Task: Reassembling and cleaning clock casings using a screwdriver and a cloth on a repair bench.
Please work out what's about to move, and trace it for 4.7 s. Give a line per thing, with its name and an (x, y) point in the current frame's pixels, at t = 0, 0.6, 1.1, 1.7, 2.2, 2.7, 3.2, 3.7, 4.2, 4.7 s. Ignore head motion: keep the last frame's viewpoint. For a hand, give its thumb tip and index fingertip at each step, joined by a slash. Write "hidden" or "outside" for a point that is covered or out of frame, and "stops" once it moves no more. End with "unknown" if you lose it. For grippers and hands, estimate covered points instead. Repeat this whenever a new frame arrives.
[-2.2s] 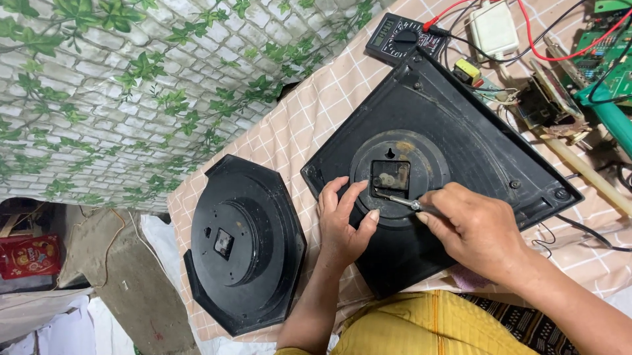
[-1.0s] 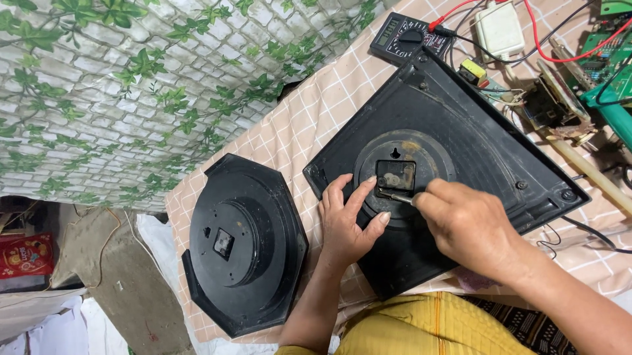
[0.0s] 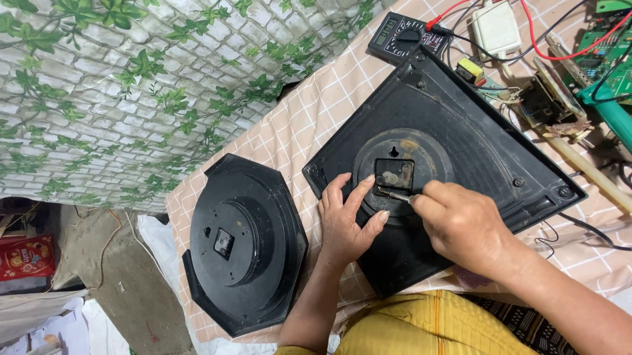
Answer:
clear-handled tester screwdriver: (409, 199) (408, 205) (416, 194) (381, 197) (385, 202) (418, 194) (440, 203) (472, 204) (467, 204) (472, 199)
left hand: (387, 214)/(372, 179) (387, 213)/(372, 178) (383, 212)/(372, 179) (380, 210)/(367, 179) (377, 213)/(364, 178) (376, 215)/(364, 179) (371, 210)/(375, 192) (388, 211)/(379, 197) (392, 215)/(386, 195) (386, 191)/(379, 168)
right hand: (424, 203)/(419, 211) (424, 212)/(417, 221) (436, 197)/(431, 200) (412, 216)/(400, 221) (407, 221)/(396, 221) (430, 205)/(426, 198) (459, 216)/(450, 205) (481, 222)/(483, 207) (474, 219)/(477, 206) (479, 213)/(481, 201)

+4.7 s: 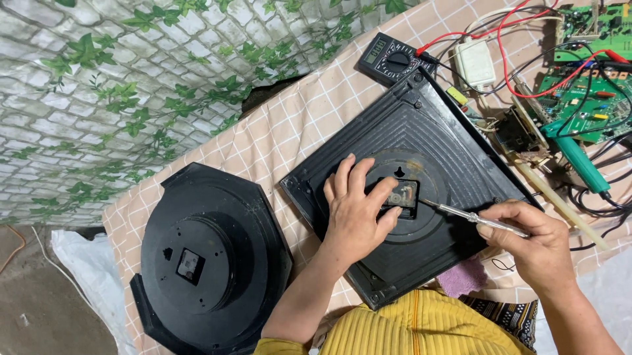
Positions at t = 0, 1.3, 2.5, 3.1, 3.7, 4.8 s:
square black clock casing: (401, 195) (401, 195) (393, 194) (376, 197) (377, 223) (391, 241)
clear-handled tester screwdriver: (473, 217) (541, 200) hidden (549, 237) (495, 236) (517, 326)
left hand: (397, 210)/(391, 188) (365, 235)/(343, 201) (317, 254)/(321, 244) (314, 281)/(295, 239) (297, 328)/(269, 286) outside/(277, 303)
right hand: (480, 230)/(481, 218) (546, 209)/(554, 202) (527, 200)/(541, 187) (525, 239)/(546, 229) (482, 237)/(488, 227) outside/(532, 335)

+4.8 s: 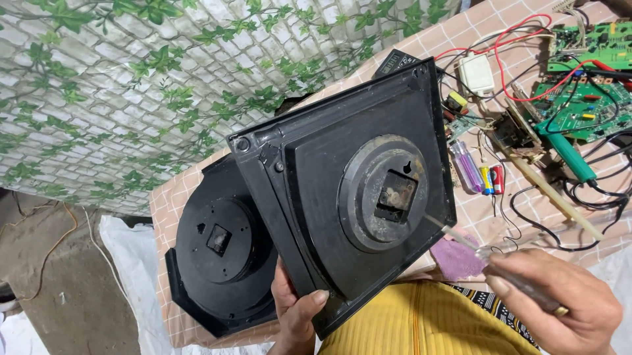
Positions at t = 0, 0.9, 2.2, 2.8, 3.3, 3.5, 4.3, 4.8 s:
square black clock casing: (387, 195) (393, 206) (391, 204) (398, 209) (396, 208) (395, 207) (391, 205) (387, 202)
clear-handled tester screwdriver: (484, 253) (450, 251) (425, 246) (474, 263) (458, 253) (444, 254) (463, 271) (453, 256)
left hand: (323, 294)/(290, 244) (326, 302)/(291, 261) (324, 294)/(306, 250) (332, 303)/(310, 251) (330, 303)/(311, 251) (328, 303)/(308, 251) (325, 300)/(308, 251) (323, 298)/(306, 252)
right hand: (489, 279)/(495, 260) (448, 266)/(454, 259) (421, 256)/(439, 258) (478, 271)/(484, 270) (455, 262)/(462, 266) (440, 262)/(455, 265) (465, 293)/(471, 277) (453, 277)/(454, 260)

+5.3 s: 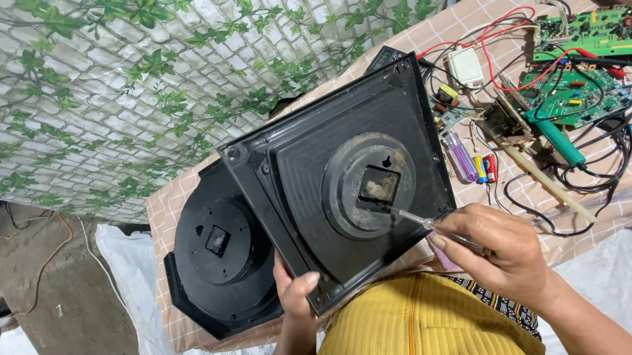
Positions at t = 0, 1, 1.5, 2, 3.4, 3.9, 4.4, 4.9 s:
square black clock casing: (373, 187) (292, 110) (338, 120) stops
octagonal black clock casing: (220, 245) (220, 245) (220, 245) (220, 245) (226, 239) (224, 231) (215, 241) (183, 234)
clear-handled tester screwdriver: (433, 226) (579, 224) (573, 229) (545, 227) hidden hidden (494, 163) (494, 168)
left hand: (312, 275)/(294, 236) (268, 181)/(270, 164) (305, 183)/(307, 169) (315, 192)/(312, 182) (199, 321)/(194, 323) (195, 316)/(191, 319) (179, 319)/(177, 304) (160, 348)/(144, 327)
right hand: (437, 243)/(437, 233) (610, 233)/(607, 222) (596, 234)/(592, 224) (562, 235)/(558, 228) unknown

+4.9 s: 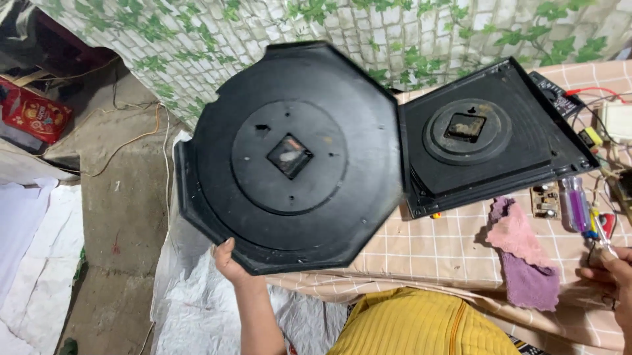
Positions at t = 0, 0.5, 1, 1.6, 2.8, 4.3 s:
octagonal black clock casing: (291, 158) (417, 162) (459, 177) (533, 198) (556, 195) (535, 183)
clear-handled tester screwdriver: (602, 240) (631, 256) (596, 240) (590, 246) outside (596, 258)
left hand: (234, 240)/(224, 218) (313, 231)/(321, 206) (343, 230)/(347, 217) (416, 224)/(427, 193) (443, 204)/(455, 173) (435, 195)/(449, 160)
right hand: (602, 251)/(600, 252) (628, 260)/outside (596, 256)/(610, 242) (590, 266)/(602, 252) outside (605, 279)/(606, 270)

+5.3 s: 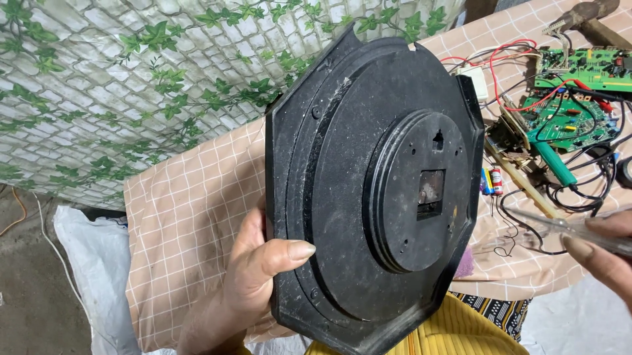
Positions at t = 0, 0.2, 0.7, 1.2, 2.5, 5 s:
octagonal black clock casing: (403, 194) (404, 196) (415, 199) (419, 200) (404, 188) hidden
clear-handled tester screwdriver: (568, 227) (552, 255) (480, 257) (468, 248) (514, 237) hidden
left hand: (304, 249)/(308, 199) (307, 256)/(312, 201) (324, 272)/(337, 202) (329, 270)/(337, 195) (290, 251)/(289, 196) unknown
right hand: (566, 246)/(581, 224) (523, 251)/(525, 236) (495, 251)/(451, 214) (471, 237)/(443, 209) (491, 234)/(491, 225) (393, 166)/(393, 161)

